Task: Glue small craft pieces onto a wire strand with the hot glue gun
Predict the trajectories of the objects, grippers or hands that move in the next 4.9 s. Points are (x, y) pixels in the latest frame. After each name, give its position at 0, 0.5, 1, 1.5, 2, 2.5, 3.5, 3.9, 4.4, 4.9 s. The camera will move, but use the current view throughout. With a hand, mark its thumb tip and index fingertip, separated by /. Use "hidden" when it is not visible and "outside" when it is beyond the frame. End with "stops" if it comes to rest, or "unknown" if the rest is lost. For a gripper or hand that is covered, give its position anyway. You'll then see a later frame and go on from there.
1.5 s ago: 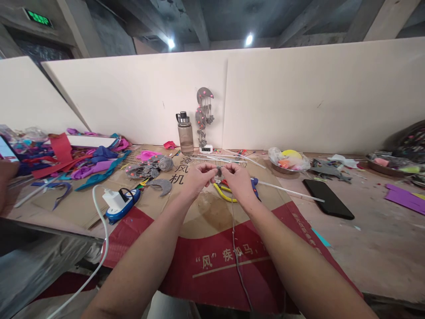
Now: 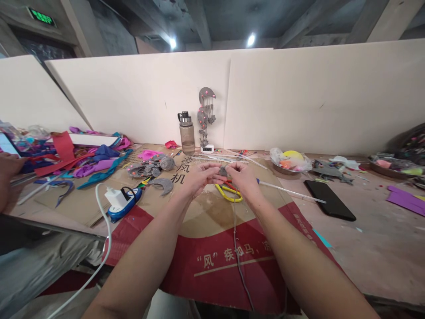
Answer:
blue hot glue gun: (257, 182) (257, 182) (257, 182) (257, 182) (242, 181) (239, 177) (230, 168) (230, 168) (232, 167) (242, 174)
small grey craft piece: (223, 171) (218, 169) (221, 169) (217, 168) (208, 163) stops
grey yarn strand: (236, 248) (236, 248) (236, 248) (236, 247) (223, 245) (224, 239) stops
left hand: (223, 169)/(222, 168) (218, 167)/(215, 169) (221, 169)/(222, 167) (217, 166)/(215, 169) (208, 160)/(206, 162) stops
right hand: (227, 168)/(227, 172) (222, 170)/(222, 167) (227, 168)/(226, 172) (223, 170)/(222, 169) (243, 173)/(245, 179) unknown

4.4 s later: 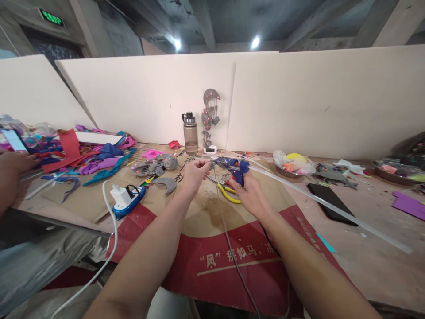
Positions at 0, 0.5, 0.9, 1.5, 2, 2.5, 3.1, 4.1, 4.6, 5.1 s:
blue hot glue gun: (237, 167) (245, 176) (258, 184) stops
small grey craft piece: (212, 164) (214, 163) (218, 166) (221, 168) stops
grey yarn strand: (228, 239) (228, 240) (229, 241) (241, 245) (241, 245) (244, 246) stops
left hand: (212, 163)/(211, 165) (212, 163)/(212, 165) (214, 165)/(215, 165) (218, 169)/(218, 166) (218, 171)/(219, 170) (218, 170)/(219, 170) (218, 169)/(219, 170) (222, 171)/(220, 172) stops
right hand: (233, 179)/(231, 172) (243, 180)/(250, 183) (222, 169)/(228, 166) (227, 168)/(226, 172) (227, 170)/(226, 173) (227, 170)/(226, 174) (225, 170)/(222, 175) (228, 170)/(225, 176) (227, 171)/(225, 174) (225, 169)/(224, 172)

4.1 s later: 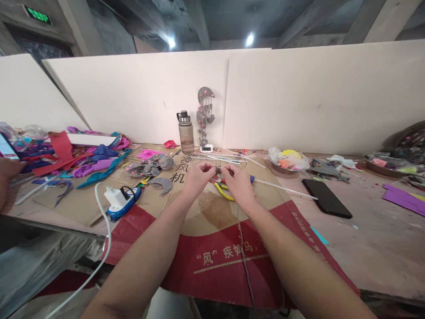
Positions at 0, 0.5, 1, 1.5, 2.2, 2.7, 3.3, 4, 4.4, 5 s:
right hand: (223, 169)/(220, 175) (222, 169)/(221, 172) (221, 168)/(219, 171) (221, 169)/(219, 173) (219, 173)/(213, 167) (220, 175)/(214, 168) (222, 170)/(221, 165) (224, 170)/(223, 173) stops

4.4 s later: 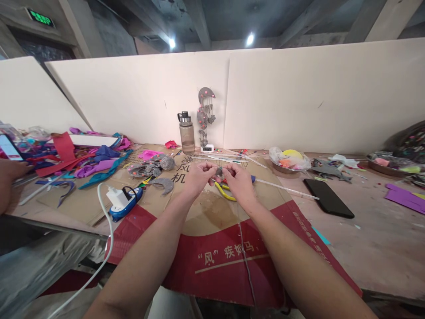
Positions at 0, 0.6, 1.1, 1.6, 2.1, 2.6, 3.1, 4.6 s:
blue hot glue gun: (253, 179) (253, 179) (253, 179) (246, 179) (243, 180) (246, 161) hidden (227, 165)
small grey craft piece: (219, 171) (221, 171) (190, 158) (157, 155) (162, 148) (196, 156) (201, 160) (204, 161)
grey yarn strand: (242, 246) (244, 246) (254, 236) (195, 173) (237, 230) (232, 228) stops
left hand: (219, 167)/(217, 170) (223, 169)/(220, 171) (190, 156)/(189, 158) (156, 153)/(156, 154) (161, 148)/(161, 149) (195, 153)/(196, 155) (203, 158)/(201, 160) (206, 159)/(204, 162)
right hand: (225, 170)/(223, 172) (225, 169)/(223, 173) (220, 168)/(218, 173) (225, 189)/(225, 197) (247, 185)/(250, 186) (242, 173)/(245, 170) unknown

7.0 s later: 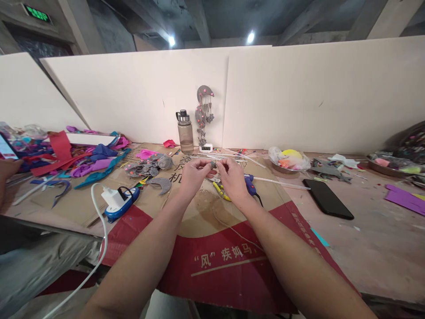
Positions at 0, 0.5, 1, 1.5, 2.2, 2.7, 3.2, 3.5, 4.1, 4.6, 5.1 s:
small grey craft piece: (214, 165) (216, 166) (216, 167) (217, 167) (214, 167) (217, 168) (218, 169) (217, 169) (215, 171) (205, 162) (171, 151)
grey yarn strand: (232, 229) (232, 229) (233, 231) (232, 230) (232, 230) (235, 231) (236, 232) (236, 232) (235, 232) (236, 232) (193, 160)
left hand: (213, 164)/(213, 165) (216, 168)/(216, 167) (215, 167)/(216, 168) (218, 170)/(218, 171) (212, 167)/(211, 168) (216, 168)/(215, 168) (217, 164)/(216, 170) (219, 167)/(216, 173) (216, 167)/(214, 172) (206, 162)/(204, 165) (170, 151)/(170, 155)

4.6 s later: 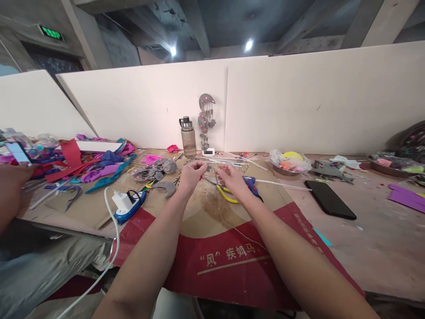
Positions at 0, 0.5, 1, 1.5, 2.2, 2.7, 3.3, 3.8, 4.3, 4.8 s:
yellow and red scissors: (224, 191) (224, 191) (224, 191) (224, 191) (224, 191) (224, 191) (224, 191) (222, 188) (223, 183) (226, 185)
small grey craft piece: (208, 166) (176, 156) (152, 160) (161, 153) (173, 155) (165, 156) (173, 160) (193, 162) stops
grey yarn strand: (239, 232) (197, 164) (214, 166) (190, 252) (198, 202) (205, 241) (204, 252) (203, 255) stops
left hand: (209, 166)/(207, 168) (175, 156)/(175, 159) (150, 160)/(149, 161) (157, 152)/(157, 155) (169, 154)/(170, 158) (163, 152)/(164, 157) (172, 156)/(170, 162) (193, 160)/(191, 163) stops
right hand: (216, 171)/(218, 169) (218, 167)/(216, 173) (289, 166)/(280, 173) unknown

